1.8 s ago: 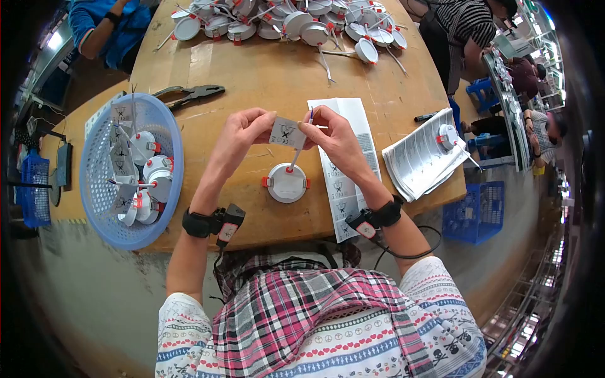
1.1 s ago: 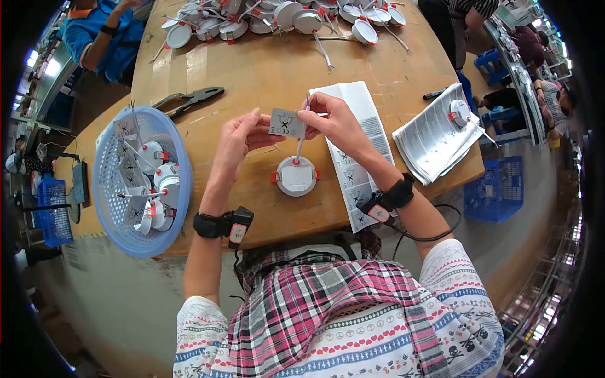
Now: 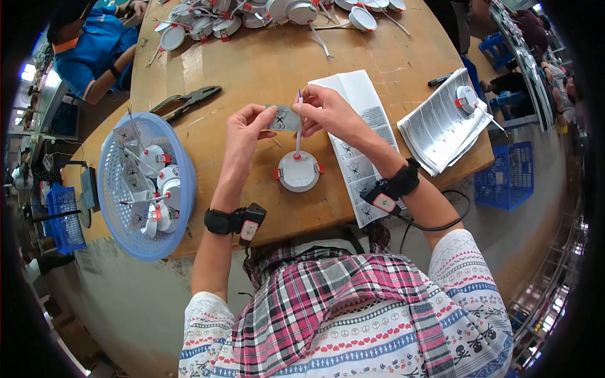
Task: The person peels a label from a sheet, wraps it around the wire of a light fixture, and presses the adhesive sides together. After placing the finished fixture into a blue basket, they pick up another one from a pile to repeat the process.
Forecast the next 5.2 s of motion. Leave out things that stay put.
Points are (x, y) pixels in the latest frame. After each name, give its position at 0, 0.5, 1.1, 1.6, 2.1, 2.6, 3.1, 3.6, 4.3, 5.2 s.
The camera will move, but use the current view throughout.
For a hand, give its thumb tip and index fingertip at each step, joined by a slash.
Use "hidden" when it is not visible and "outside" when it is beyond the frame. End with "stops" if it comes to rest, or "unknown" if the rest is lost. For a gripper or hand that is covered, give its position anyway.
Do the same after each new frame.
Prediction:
round white light fixture with red clips: (299, 171) (299, 171) (299, 171) (299, 171) (299, 171) (299, 171) (286, 172) (290, 177) (294, 174) (249, 131)
gray printed label: (285, 118) (285, 120) (287, 124) (287, 124) (287, 124) (294, 118) (283, 104) (286, 104) (282, 106) (256, 59)
left hand: (271, 108)/(274, 114) (267, 109)/(273, 118) (267, 113)/(270, 124) (258, 110)/(275, 118) (269, 113)/(274, 119) (275, 119)/(283, 123) (285, 135)/(292, 144) (292, 139)/(297, 145) (295, 143)/(298, 148) (245, 161)/(228, 145)
right hand: (294, 104)/(297, 108) (297, 106)/(299, 108) (299, 110)/(302, 110) (297, 114)/(297, 113) (297, 112)/(297, 120) (302, 107)/(299, 115) (311, 92)/(301, 89) (295, 114)/(298, 87) (296, 111)/(297, 127) (271, 62)/(269, 77)

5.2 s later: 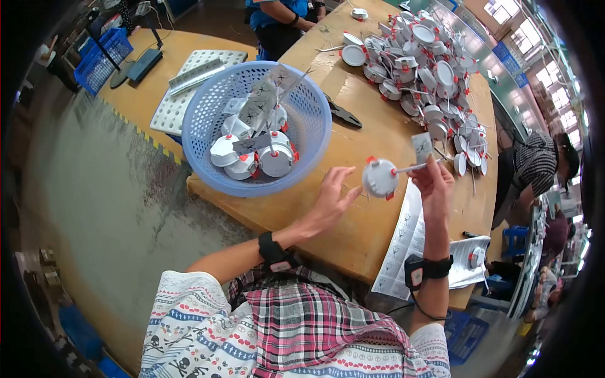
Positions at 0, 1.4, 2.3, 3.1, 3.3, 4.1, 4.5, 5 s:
round white light fixture with red clips: (380, 178) (287, 131) stops
round white light fixture with red clips: hidden hidden (444, 130) (371, 202) (366, 213) (362, 215) (364, 216) (357, 206)
gray printed label: (423, 146) hidden (322, 96) stops
left hand: (358, 191)/(354, 171) (388, 219)/(394, 215) (394, 198)/(400, 191) (374, 219)/(385, 182) (367, 227)/(370, 200) (368, 228)/(367, 201) (366, 226)/(366, 201) (390, 238)/(400, 200)
right hand: (431, 158)/(420, 163) (430, 178)/(423, 178) (446, 132)/(449, 132) (409, 183)/(399, 175) (393, 189)/(384, 192) (413, 176)/(405, 177) (408, 183)/(396, 184) (436, 211)/(427, 206)

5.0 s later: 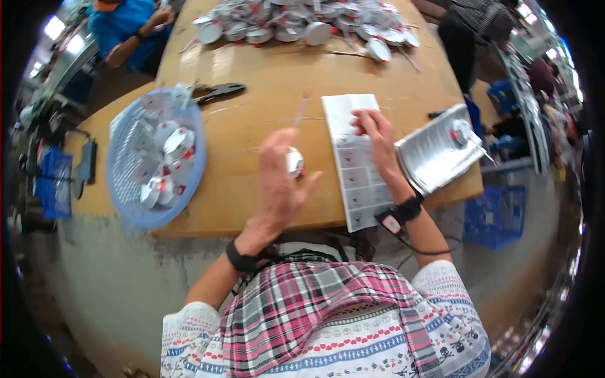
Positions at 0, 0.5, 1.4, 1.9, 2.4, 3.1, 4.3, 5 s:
gray printed label: hidden hidden hidden hidden (343, 152) (344, 152) (466, 122) (340, 159)
long white label sheet: (359, 163) (356, 162) (356, 172) (357, 166) (352, 175) (352, 179) (364, 165) (362, 170)
left hand: (318, 174)/(291, 133) (342, 137)/(329, 129) (335, 126)/(334, 148) (330, 127)/(336, 138) (331, 126)/(337, 131) (334, 131)/(335, 127) (340, 134)/(326, 126) (312, 176)/(275, 139)
right hand: (365, 113)/(354, 114) (372, 125)/(362, 124) (351, 141)/(350, 131) (345, 136)/(346, 126) (348, 148)/(348, 137) (347, 148)/(354, 142) (479, 109)/(473, 106) (331, 144)/(325, 127)

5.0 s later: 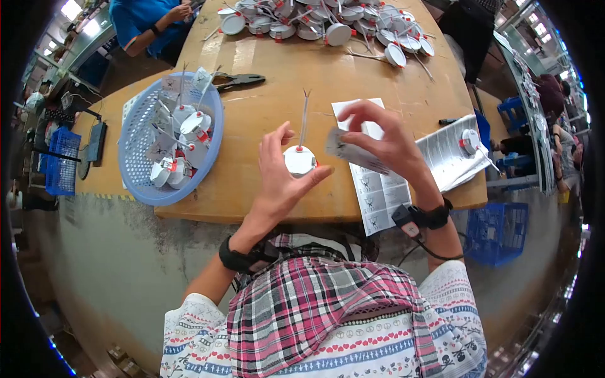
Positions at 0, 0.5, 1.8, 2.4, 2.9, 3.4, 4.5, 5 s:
gray printed label: (355, 151) (316, 148) (306, 121) (306, 122) (306, 120) (306, 120) (301, 119) (314, 124)
left hand: (326, 167)/(294, 128) (301, 145)/(309, 143) (289, 115)/(295, 116) (288, 114)/(294, 116) (288, 113)/(294, 114) (289, 115)/(293, 115) (293, 121)/(290, 116) (314, 169)/(284, 131)
right hand: (347, 137)/(343, 120) (340, 142)/(335, 129) (326, 120)/(326, 127) stops

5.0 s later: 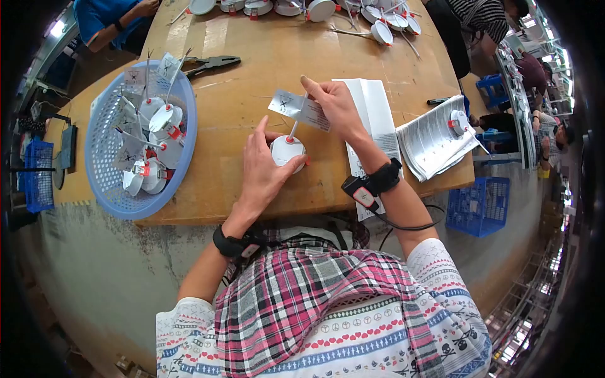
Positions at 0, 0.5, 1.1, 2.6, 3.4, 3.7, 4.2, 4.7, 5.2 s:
round white light fixture with red clips: (287, 153) (288, 154) (285, 148) (285, 148) (285, 148) (285, 148) (287, 165) (297, 160) (310, 157)
gray printed label: (300, 109) (295, 107) (285, 117) (296, 102) (294, 103) (299, 103) (301, 109) (339, 161) (337, 158)
left hand: (302, 159)/(267, 119) (305, 158)/(264, 117) (296, 106)/(310, 97) (283, 92)/(289, 91) (282, 92)/(289, 91) (275, 102)/(284, 93) (313, 136)/(314, 133) (305, 126)/(305, 125) (271, 130)/(294, 123)
right hand: (302, 86)/(306, 104) (298, 108)/(303, 108) (298, 117)/(303, 108) (312, 103)/(314, 100) (310, 107)/(311, 99) (319, 107)/(323, 98) (324, 126)/(325, 107) (350, 161)/(352, 154) (341, 164)/(338, 158)

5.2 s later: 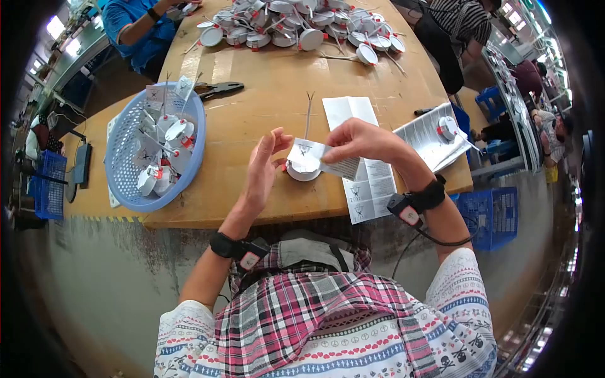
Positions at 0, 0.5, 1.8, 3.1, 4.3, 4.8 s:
gray printed label: (322, 158) (310, 140) (308, 121) (306, 121) (304, 121) (301, 122)
left hand: (264, 134)/(286, 132) (303, 138)/(305, 137) (296, 116)/(299, 117) (297, 116)/(302, 115) (278, 121)/(283, 114) (318, 110)/(325, 114)
right hand: (325, 161)/(324, 159) (325, 138)/(325, 139) (320, 117)/(326, 103) (308, 117)/(318, 104) (311, 115)/(315, 111) (311, 117)/(313, 112)

